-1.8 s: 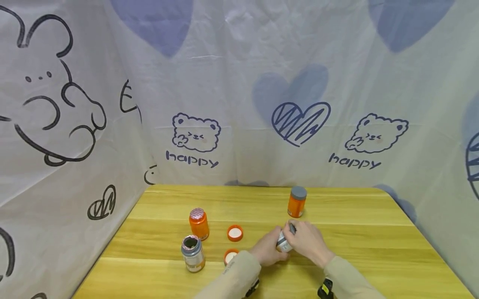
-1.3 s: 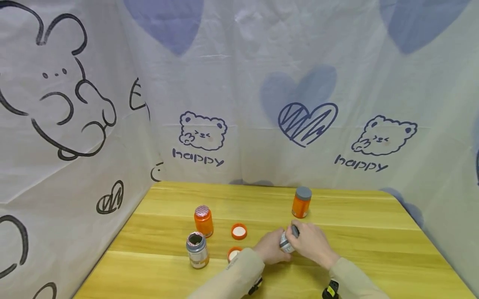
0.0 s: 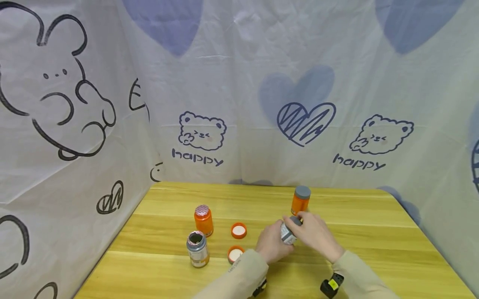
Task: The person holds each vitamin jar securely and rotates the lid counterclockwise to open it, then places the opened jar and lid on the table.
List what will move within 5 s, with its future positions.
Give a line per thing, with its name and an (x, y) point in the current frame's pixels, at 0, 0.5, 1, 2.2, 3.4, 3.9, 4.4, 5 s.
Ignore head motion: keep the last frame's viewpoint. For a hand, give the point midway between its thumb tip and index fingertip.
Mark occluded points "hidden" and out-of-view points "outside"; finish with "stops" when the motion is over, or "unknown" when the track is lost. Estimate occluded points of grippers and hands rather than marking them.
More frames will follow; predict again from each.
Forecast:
grey lid with orange rim and white liner: (296, 222) (294, 223) (294, 226) (294, 232) (293, 230) stops
left hand: (286, 234) (287, 235) (288, 239) (286, 246) (282, 236) (281, 235) (282, 236) (285, 237)
right hand: (285, 218) (284, 221) (282, 224) (281, 230) (284, 214) (284, 219) (284, 220) (281, 222)

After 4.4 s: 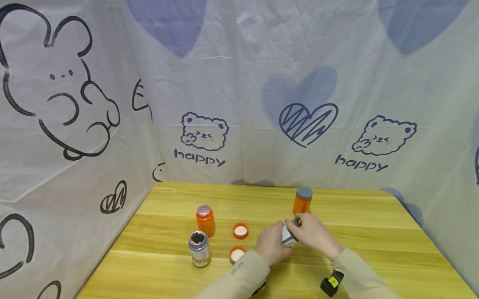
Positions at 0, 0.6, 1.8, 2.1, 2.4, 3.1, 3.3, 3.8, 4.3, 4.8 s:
left hand: (284, 236) (286, 238) (291, 245) (291, 244) (288, 244) (283, 237) (283, 236) (282, 238) (282, 239) (284, 243)

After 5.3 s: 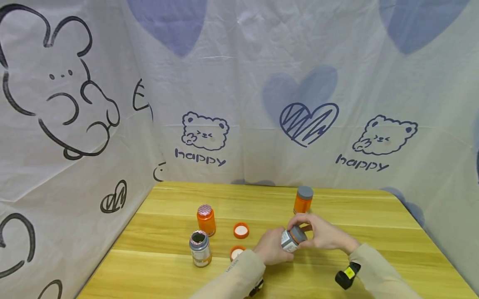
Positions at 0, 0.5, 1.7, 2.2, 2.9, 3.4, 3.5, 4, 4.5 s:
right hand: (288, 234) (289, 233) (282, 221) (285, 220) (285, 227) (284, 228) (285, 229) (286, 232) (286, 234)

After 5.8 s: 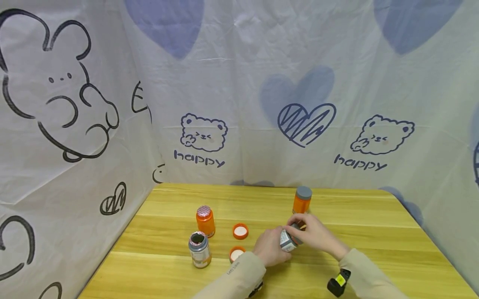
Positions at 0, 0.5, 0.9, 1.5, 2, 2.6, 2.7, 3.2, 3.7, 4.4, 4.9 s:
right hand: (282, 223) (285, 227) (285, 228) (285, 229) (286, 231) (288, 232) (287, 232) stops

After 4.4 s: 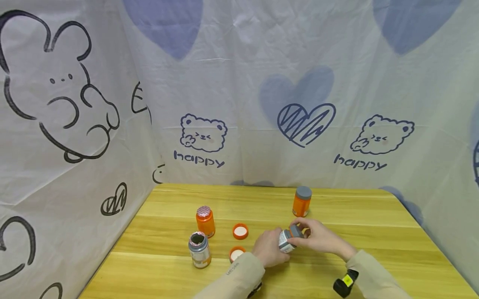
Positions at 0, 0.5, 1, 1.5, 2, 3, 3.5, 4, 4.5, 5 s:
silver-labelled vitamin jar: (285, 243) (284, 242) (283, 240) (282, 238) (281, 236) (279, 227) (277, 223) (273, 221) (277, 221) (277, 220)
grey lid with orange rim and white liner: (296, 233) (295, 232) (297, 231) (298, 230) (299, 230) (301, 226) (300, 227) (302, 227) stops
left hand: (283, 244) (281, 244) (281, 242) (279, 240) (278, 237) (278, 225) (276, 219) (273, 216) (276, 219) (277, 219)
right hand: (285, 230) (284, 229) (286, 228) (287, 226) (288, 225) (293, 220) (291, 221) (291, 220) (292, 221) (295, 222)

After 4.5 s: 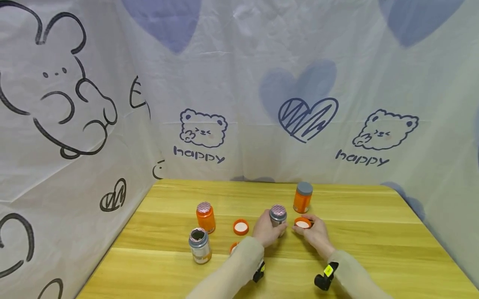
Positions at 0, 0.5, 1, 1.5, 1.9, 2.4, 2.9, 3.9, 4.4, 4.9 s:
silver-labelled vitamin jar: (278, 218) (278, 217) (276, 218) (276, 218) (276, 218) (276, 218) (276, 219) (275, 218) (277, 231) hidden
left hand: (277, 216) (277, 216) (275, 217) (276, 217) (276, 218) (276, 217) (275, 217) (275, 214) (286, 190) (309, 181)
right hand: (293, 218) (295, 219) (297, 221) (298, 222) (299, 223) (299, 224) (300, 224) (301, 216) (316, 213) (320, 213)

